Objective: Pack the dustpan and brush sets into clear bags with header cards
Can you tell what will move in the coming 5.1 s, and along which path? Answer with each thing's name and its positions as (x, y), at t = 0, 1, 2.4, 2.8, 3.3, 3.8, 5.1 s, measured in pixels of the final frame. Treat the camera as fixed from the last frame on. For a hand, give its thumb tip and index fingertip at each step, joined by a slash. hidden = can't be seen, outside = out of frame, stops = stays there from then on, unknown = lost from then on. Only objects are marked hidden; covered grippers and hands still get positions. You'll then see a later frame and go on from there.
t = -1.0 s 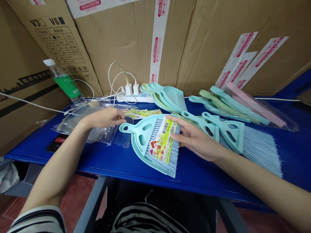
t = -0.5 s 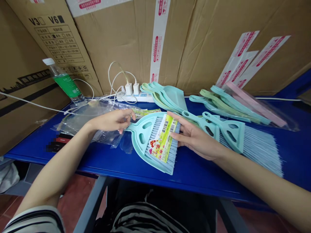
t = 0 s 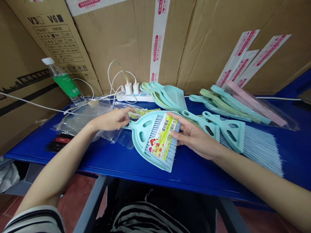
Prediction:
clear plastic bag: (115, 131) (120, 129) (123, 130) (122, 131) (130, 134) (135, 136) (132, 136)
left hand: (129, 122)/(136, 117) (138, 115)/(141, 113) (123, 114)/(125, 111) (134, 118)/(130, 116) (139, 130)/(143, 126) (150, 130)/(153, 123) (118, 119)/(119, 124)
right hand: (167, 131)/(163, 111) (166, 131)/(165, 111) (166, 135)/(162, 115) (164, 133)/(158, 121) (165, 132)/(161, 120) (165, 132)/(161, 118) (166, 131)/(160, 117)

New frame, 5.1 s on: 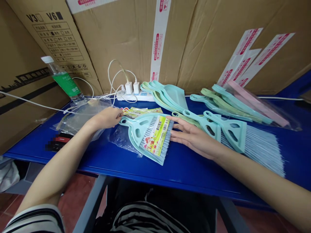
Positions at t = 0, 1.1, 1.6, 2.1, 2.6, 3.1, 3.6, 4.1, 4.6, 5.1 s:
mint dustpan and brush set with header card: (149, 135) (138, 131) (140, 132) (142, 135) stops
clear plastic bag: (133, 135) (140, 135) (142, 136) (146, 139) (146, 140) (145, 143) stops
left hand: (118, 118)/(119, 123) (111, 113)/(113, 113) (113, 112)/(114, 111) (124, 116)/(124, 114) (137, 131)/(136, 129) (136, 133)/(138, 128) (136, 133)/(138, 127) (136, 130)/(137, 123) (131, 125)/(129, 116) (131, 125)/(130, 115)
right hand: (167, 130)/(161, 116) (163, 146)/(154, 142) (163, 153)/(152, 149) (162, 161)/(145, 167) (167, 163)/(141, 168) (176, 171)/(140, 179) (171, 177)/(137, 177) (167, 174)/(141, 173) (166, 158)/(148, 151) (169, 142)/(158, 131)

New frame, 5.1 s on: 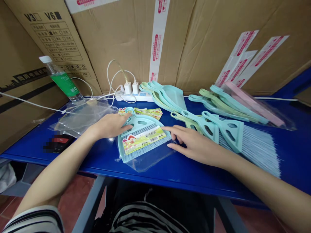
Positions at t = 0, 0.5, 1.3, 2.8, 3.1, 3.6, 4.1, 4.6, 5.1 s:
left hand: (130, 126)/(129, 115) (130, 125)/(131, 116) (132, 126)/(135, 117) stops
right hand: (168, 142)/(157, 131) (167, 147)/(155, 135) (168, 147)/(155, 137) stops

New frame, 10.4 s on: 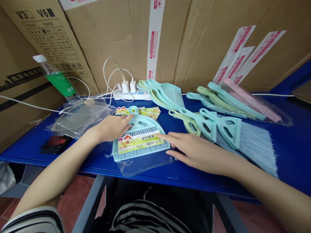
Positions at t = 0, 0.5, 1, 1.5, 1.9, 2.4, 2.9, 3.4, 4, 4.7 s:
right hand: (167, 149)/(152, 137) (167, 149)/(152, 137) (167, 149)/(151, 137) (168, 150)/(153, 138) (168, 150)/(154, 137) (169, 150)/(152, 137) (168, 150)/(154, 137) (177, 127)/(171, 119) (179, 128)/(174, 128) (177, 133)/(173, 131)

